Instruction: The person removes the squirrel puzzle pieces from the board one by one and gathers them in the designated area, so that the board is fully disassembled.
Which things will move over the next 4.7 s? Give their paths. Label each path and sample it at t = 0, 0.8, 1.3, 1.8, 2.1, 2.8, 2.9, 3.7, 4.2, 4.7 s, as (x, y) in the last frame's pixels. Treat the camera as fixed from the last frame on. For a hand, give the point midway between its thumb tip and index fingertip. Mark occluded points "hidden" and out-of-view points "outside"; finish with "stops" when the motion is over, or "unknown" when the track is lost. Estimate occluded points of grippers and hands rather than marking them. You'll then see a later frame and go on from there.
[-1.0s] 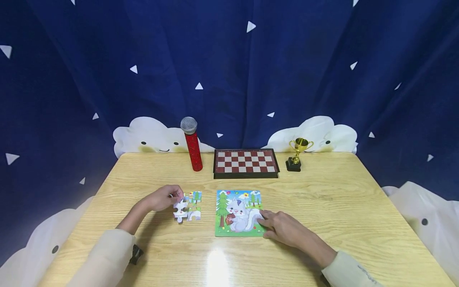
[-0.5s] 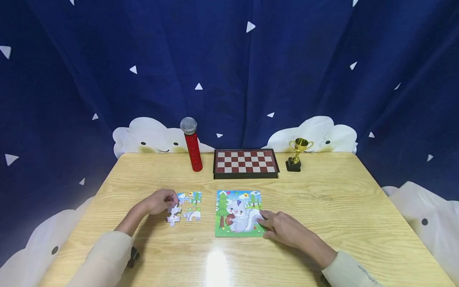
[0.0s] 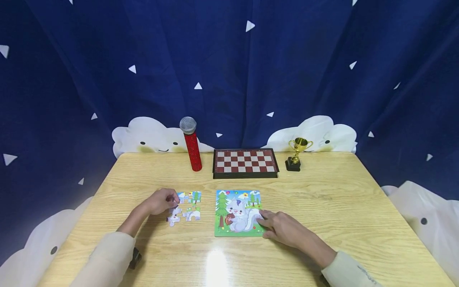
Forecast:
puzzle edge piece with tree and squirrel cheek: (225, 210) (225, 210) (225, 210) (226, 212) (227, 212) (227, 213) (229, 214) (227, 209) (202, 208) (174, 211)
left hand: (179, 203) (207, 196) (229, 203) (231, 207) (232, 207) (234, 207) (234, 207) (232, 200) (208, 200) (179, 202)
right hand: (262, 227) (262, 227) (255, 228) (237, 230) stops

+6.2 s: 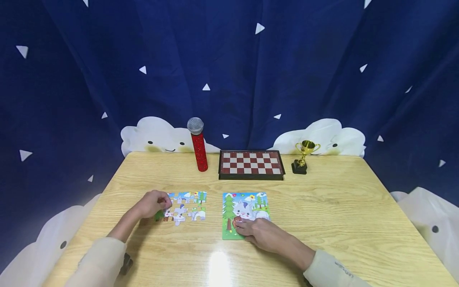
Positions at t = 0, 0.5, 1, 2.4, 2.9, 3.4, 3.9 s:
left hand: (171, 205) (181, 197) (218, 197) (258, 217) (259, 217) (261, 217) (263, 214)
right hand: (240, 233) (240, 233) (252, 232) (271, 227) stops

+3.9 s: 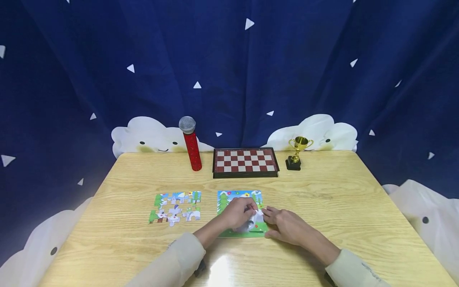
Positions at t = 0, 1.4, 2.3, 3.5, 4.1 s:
puzzle corner piece with grass and tail: (255, 225) (197, 229) (192, 233) stops
left hand: (258, 212) (200, 218) (195, 223) (238, 214) (240, 218)

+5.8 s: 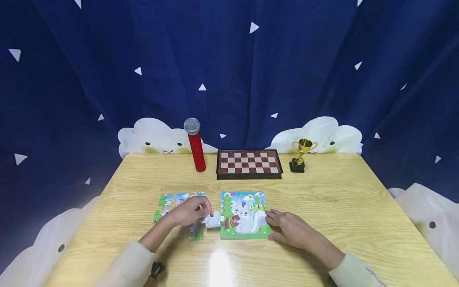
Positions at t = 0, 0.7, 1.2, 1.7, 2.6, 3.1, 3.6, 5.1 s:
puzzle edge piece with white squirrel body: (212, 221) (179, 230) (175, 236) stops
puzzle corner piece with tree trunk and acorn: (229, 228) (229, 228) (229, 228) (229, 228) (229, 228) (229, 228) (230, 227) (202, 218)
left hand: (211, 212) (179, 221) (175, 227) (178, 222) (222, 209) (231, 214) (232, 216) (203, 207)

